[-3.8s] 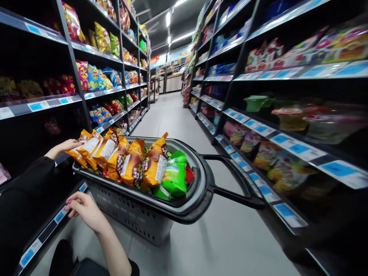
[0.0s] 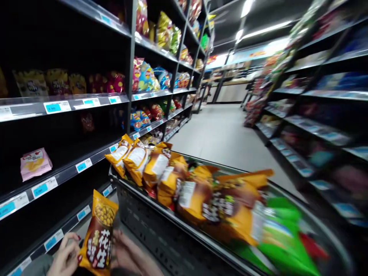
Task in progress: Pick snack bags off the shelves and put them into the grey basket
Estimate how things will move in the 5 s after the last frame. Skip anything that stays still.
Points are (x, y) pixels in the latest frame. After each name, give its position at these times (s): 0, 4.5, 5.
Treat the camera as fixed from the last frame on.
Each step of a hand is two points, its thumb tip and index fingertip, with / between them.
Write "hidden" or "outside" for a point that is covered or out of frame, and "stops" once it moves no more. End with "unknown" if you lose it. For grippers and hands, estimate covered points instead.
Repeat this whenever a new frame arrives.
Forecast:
orange and brown peanut bag: (99, 234) (100, 166) (86, 216)
left hand: (80, 252)/(79, 262) (99, 169)/(102, 166) (82, 215)/(91, 213)

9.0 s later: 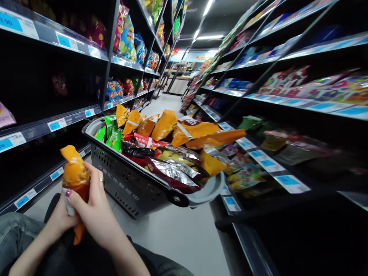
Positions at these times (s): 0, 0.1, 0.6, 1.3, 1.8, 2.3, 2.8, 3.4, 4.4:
orange and brown peanut bag: (76, 188) (73, 187) (78, 203) (84, 183) (107, 104) (104, 116) (100, 115) (101, 127) (108, 126)
left hand: (81, 211)/(86, 189) (78, 212)/(87, 193) (54, 215)/(99, 219) (88, 208)/(81, 181) (104, 118)/(100, 97) (110, 114)/(107, 113) (103, 117)/(97, 117) (111, 128)/(103, 122) (106, 136)/(102, 121)
right hand: (73, 189)/(85, 163) (76, 188)/(85, 164) (82, 179)/(83, 168) (78, 183)/(83, 166) (92, 199)/(87, 172) (94, 199)/(91, 182) (91, 202)/(92, 191) (87, 207)/(89, 195) (102, 189)/(97, 183)

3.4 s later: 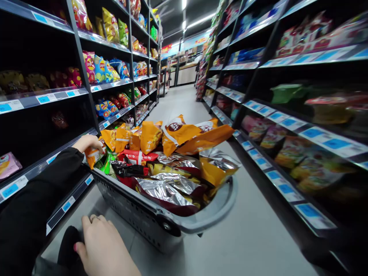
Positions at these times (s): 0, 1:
left hand: (102, 152)/(96, 149) (97, 162)/(93, 149)
right hand: (76, 244)/(82, 229) (91, 222)/(88, 214)

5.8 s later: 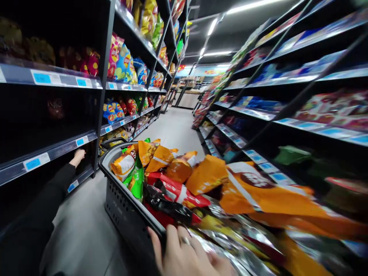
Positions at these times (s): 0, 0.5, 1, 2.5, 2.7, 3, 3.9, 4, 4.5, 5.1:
yellow and black peanut bag: hidden hidden (60, 170) (71, 240) (72, 240) (72, 240) (68, 241) (71, 244) (74, 247) (87, 239)

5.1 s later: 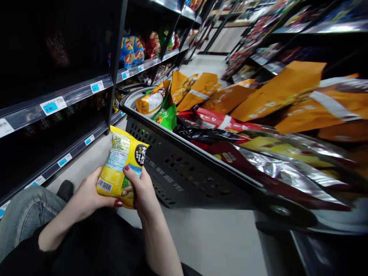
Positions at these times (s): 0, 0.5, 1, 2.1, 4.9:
yellow and black peanut bag: (122, 169) (121, 174) (124, 175) (104, 147) (175, 100)
left hand: (124, 203)/(118, 173) (120, 209)/(118, 176) (122, 211)/(120, 175) (110, 164)/(102, 147) (86, 126)/(82, 123)
right hand: (123, 164)/(124, 159) (123, 163)/(122, 160) (126, 166)/(127, 160) (120, 169)/(125, 154) (108, 175)/(107, 170)

